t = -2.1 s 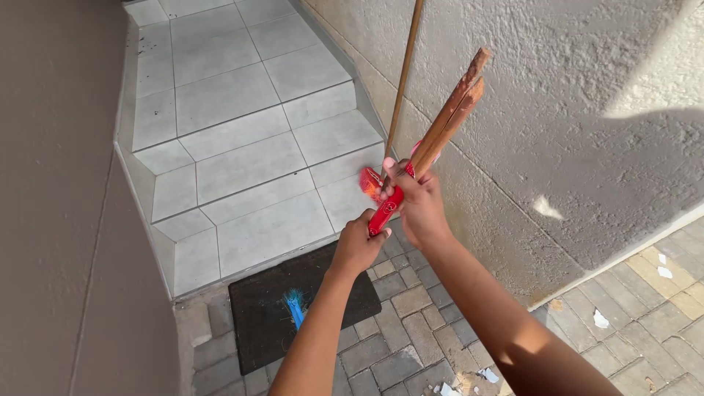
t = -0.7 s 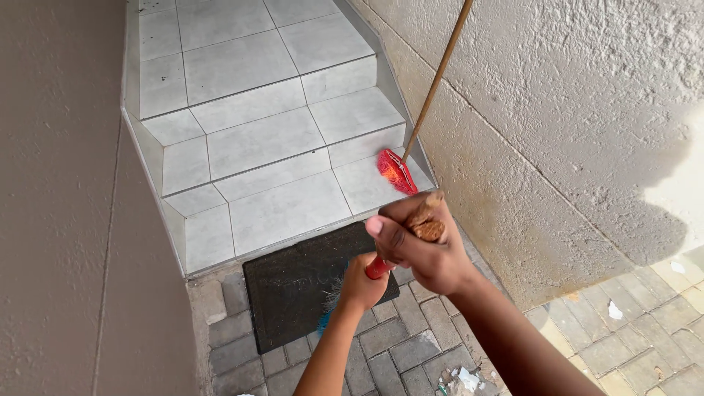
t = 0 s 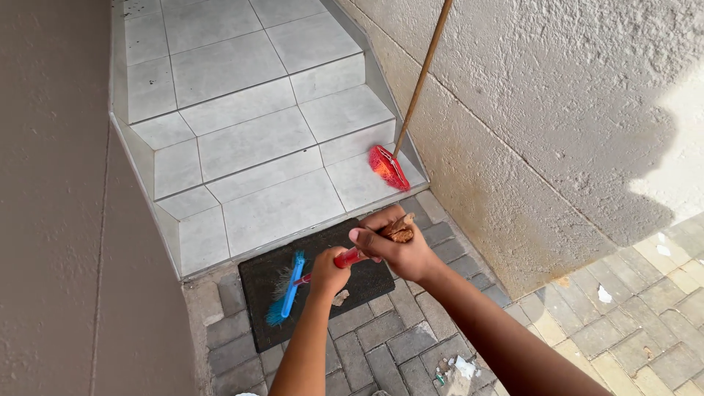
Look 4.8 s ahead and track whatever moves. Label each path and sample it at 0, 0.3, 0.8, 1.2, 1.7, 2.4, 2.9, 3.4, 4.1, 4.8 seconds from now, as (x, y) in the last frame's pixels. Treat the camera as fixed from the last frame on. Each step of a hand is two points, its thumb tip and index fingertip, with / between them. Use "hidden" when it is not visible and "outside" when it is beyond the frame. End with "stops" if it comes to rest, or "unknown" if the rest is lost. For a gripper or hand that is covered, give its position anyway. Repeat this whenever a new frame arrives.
blue broom with red and wooden handle: (344, 260) (402, 249) (405, 230) (341, 251) (430, 228) (344, 240) (440, 214) (424, 215) (460, 225) (581, 287)
left hand: (348, 258)/(349, 253) (416, 250)/(417, 247) (405, 239)/(410, 238) (346, 256)/(345, 255) (438, 240)/(444, 235) (346, 241)/(344, 243) (444, 240)/(447, 239) (424, 227)/(423, 222) (464, 238)/(459, 240) (545, 280)/(539, 280)
right hand: (352, 234)/(378, 256) (370, 196)/(398, 217) (436, 141)/(468, 182) (353, 226)/(374, 251) (427, 126)/(458, 172) (355, 209)/(375, 236) (449, 116)/(471, 159) (431, 151)/(445, 181) (484, 140)/(497, 180) outside

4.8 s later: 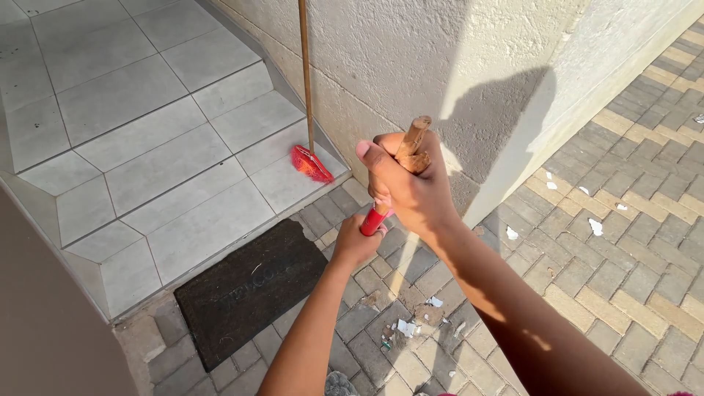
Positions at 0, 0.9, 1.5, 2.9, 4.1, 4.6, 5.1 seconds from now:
blue broom with red and wooden handle: (371, 224) (416, 253) (268, 274) (253, 321) (490, 349) (511, 327) (552, 320)
left hand: (383, 229)/(381, 231) (421, 256)/(419, 254) (275, 272)/(276, 273) (272, 307)/(273, 306) (464, 326)/(456, 322) (469, 314)/(470, 310) (519, 301)/(512, 296)
right hand: (361, 148)/(388, 191) (407, 188)/(422, 210) (265, 222)/(303, 247) (210, 304)/(256, 314) (548, 345)/(591, 353) (614, 298)/(650, 337) (626, 275)/(695, 319)

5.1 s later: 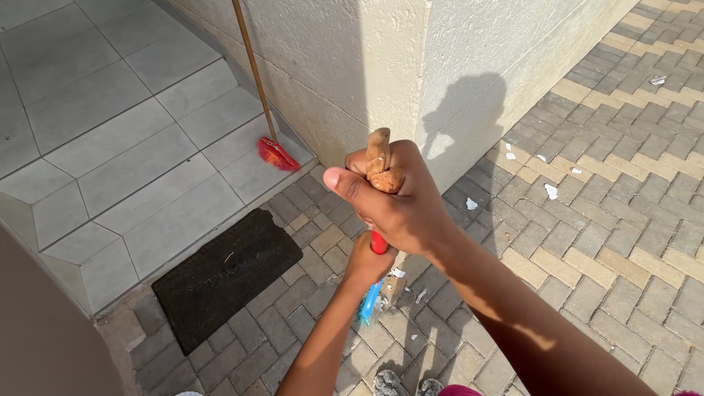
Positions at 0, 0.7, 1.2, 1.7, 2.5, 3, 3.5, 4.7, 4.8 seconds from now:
blue broom with red and wooden handle: (378, 243) (366, 239) (380, 207) (392, 210) (382, 238) (474, 300) (580, 294) (543, 263) (563, 247)
left hand: (395, 242)/(393, 240) (378, 248)/(377, 237) (396, 219)/(394, 213) (406, 216)/(401, 218) (389, 247)/(383, 246) (456, 309)/(462, 296) (527, 294)/(527, 294) (514, 261)/(520, 263) (532, 251)/(533, 254)
right hand: (331, 177)/(387, 206) (349, 190)/(376, 217) (374, 129)/(398, 171) (392, 162)/(400, 192) (436, 166)/(454, 204) (544, 270)/(579, 301) outside (609, 230)/(660, 245) (661, 185)/outside

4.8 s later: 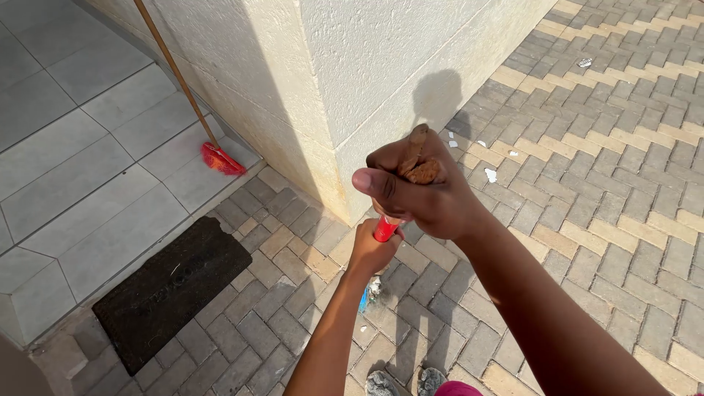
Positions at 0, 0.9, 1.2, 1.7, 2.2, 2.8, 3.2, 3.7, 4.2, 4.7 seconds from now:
blue broom with red and wooden handle: (384, 231) (389, 224) (383, 225) (410, 191) (397, 215) (385, 216) (406, 209) (379, 225) (440, 284) (522, 315)
left hand: (398, 235)/(399, 238) (390, 247)/(397, 245) (380, 253)/(387, 249) (409, 214)/(414, 213) (397, 239)/(402, 234) (388, 237)/(392, 237) (417, 223)/(418, 225) (382, 237)/(379, 239) (424, 283)/(423, 282) (469, 297)/(461, 295)
right hand: (360, 174)/(417, 200) (404, 136)/(418, 183) (410, 133)/(421, 180) (446, 78)/(458, 130) (417, 132)/(424, 174) (397, 135)/(421, 174) (392, 124)/(436, 164) (393, 145)/(429, 185) (474, 264)/(513, 267) outside

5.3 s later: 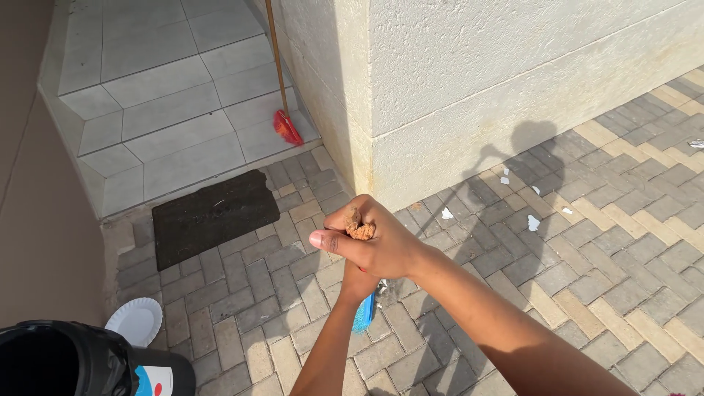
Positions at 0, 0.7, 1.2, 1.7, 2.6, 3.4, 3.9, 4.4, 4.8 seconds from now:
blue broom with red and wooden handle: (361, 270) (365, 243) (407, 222) (381, 229) (375, 225) (414, 304) outside outside outside
left hand: (387, 254)/(381, 238) (374, 252)/(374, 251) (413, 239)/(411, 240) (384, 242)/(385, 240) (381, 237)/(380, 237) (391, 293)/(389, 291) (379, 391)/(376, 389) outside outside
right hand: (317, 238)/(366, 243) (364, 200)/(393, 226) (415, 138)/(443, 183) (396, 162)/(423, 206) (398, 144)/(422, 191) (502, 242)/(533, 274) outside unknown

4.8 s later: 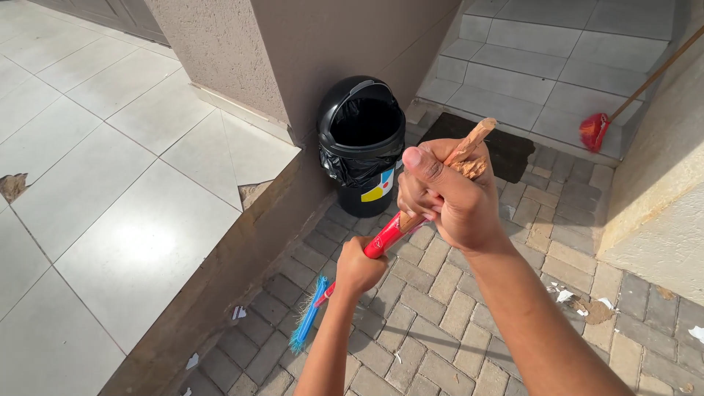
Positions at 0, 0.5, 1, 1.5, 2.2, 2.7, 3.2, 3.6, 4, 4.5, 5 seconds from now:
blue broom with red and wooden handle: (380, 243) (329, 258) (281, 306) outside outside outside hidden hidden hidden hidden hidden
left hand: (383, 255)/(380, 250) (335, 264)/(333, 258) (287, 303)/(281, 294) outside outside outside outside outside outside unknown
right hand: (416, 149)/(446, 196) (331, 158)/(374, 196) (264, 195)/(317, 216) outside unknown

